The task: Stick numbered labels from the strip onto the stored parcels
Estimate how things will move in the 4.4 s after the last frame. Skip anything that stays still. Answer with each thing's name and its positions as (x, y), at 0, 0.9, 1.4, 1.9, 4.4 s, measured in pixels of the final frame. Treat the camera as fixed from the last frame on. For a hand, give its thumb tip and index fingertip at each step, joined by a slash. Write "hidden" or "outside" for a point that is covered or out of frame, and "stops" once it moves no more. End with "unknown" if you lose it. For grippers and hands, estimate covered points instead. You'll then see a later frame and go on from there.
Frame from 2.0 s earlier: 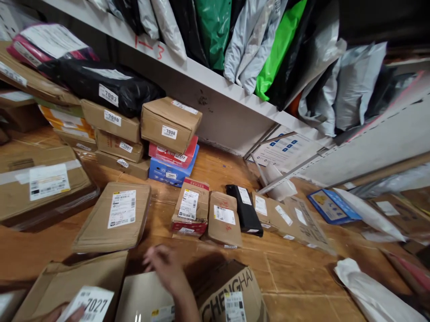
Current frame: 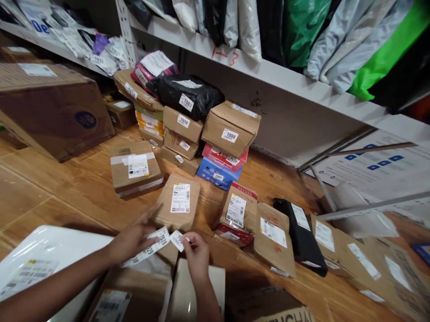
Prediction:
strip of numbered labels: (148, 248) (147, 245) (146, 247) (146, 248) (159, 203)
small flat brown parcel: (177, 202) (181, 200) (182, 202) (181, 202) (195, 196)
number label 7027: (177, 240) (198, 229) (186, 230) (190, 221) (190, 221)
number label 7029: (137, 282) (149, 245) (148, 247) (150, 246) hidden
left hand: (161, 239)/(159, 240) (159, 240)/(150, 245) (159, 239)/(150, 243) (161, 239)/(153, 245) (157, 215)/(162, 210)
right hand: (187, 235)/(185, 238) (200, 231)/(196, 232) (184, 227)/(202, 221) unknown

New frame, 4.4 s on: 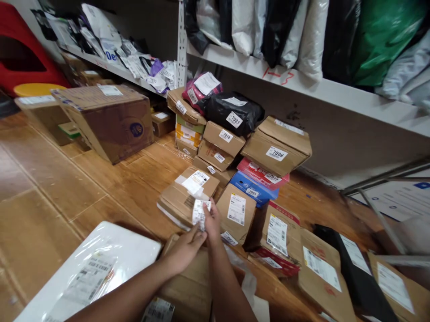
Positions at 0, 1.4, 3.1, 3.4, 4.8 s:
strip of numbered labels: (200, 215) (199, 275) (217, 301) outside hidden
number label 7028: hidden (202, 249) hidden (181, 219) (181, 219)
number label 7029: hidden (200, 266) (218, 279) (241, 320) outside
number label 7030: hidden (198, 286) (216, 305) outside hidden
left hand: (201, 228)/(202, 222) (199, 239)/(201, 238) (190, 213)/(187, 200) (255, 321)/(238, 302) unknown
right hand: (204, 203)/(204, 204) (200, 258)/(195, 263) (227, 278)/(215, 295) (256, 320)/outside outside

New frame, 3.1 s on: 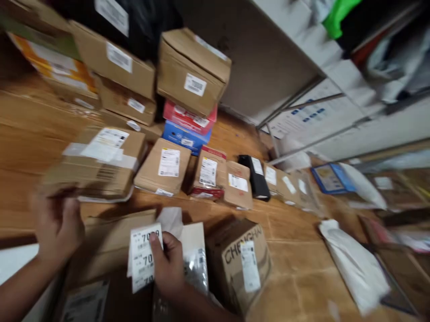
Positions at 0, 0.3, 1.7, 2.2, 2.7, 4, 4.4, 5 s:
strip of numbered labels: (145, 257) (173, 273) hidden (216, 311) (210, 305) outside outside outside
taped brown cardboard box: (97, 163) (107, 163) stops
CHENGHAI cardboard box: (241, 261) (241, 261) (241, 261) (252, 251) (258, 255) (250, 249) stops
number label 7029: (146, 238) (168, 258) (287, 256) hidden hidden hidden hidden hidden
number label 7030: (144, 260) (178, 281) hidden hidden hidden outside outside (220, 307)
left hand: (84, 191)/(85, 175) (177, 254)/(171, 243) unknown
right hand: (152, 234)/(147, 251) (178, 252)/(179, 266) (291, 258)/(287, 257) (270, 241)/(266, 233) (281, 240)/(272, 234) outside outside (215, 312)/(217, 302)

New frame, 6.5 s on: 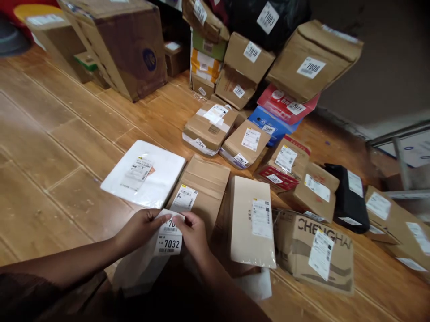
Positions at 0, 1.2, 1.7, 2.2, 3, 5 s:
strip of numbered labels: (167, 237) (165, 260) (172, 257) (167, 250) (155, 234) (169, 244)
left hand: (174, 215)/(171, 226) (174, 243)/(176, 247) (179, 239)/(179, 238) unknown
right hand: (173, 217)/(176, 220) (175, 248)/(176, 247) (184, 238)/(184, 241) (194, 230)/(200, 234) (166, 216)/(167, 214) (158, 238)/(160, 255)

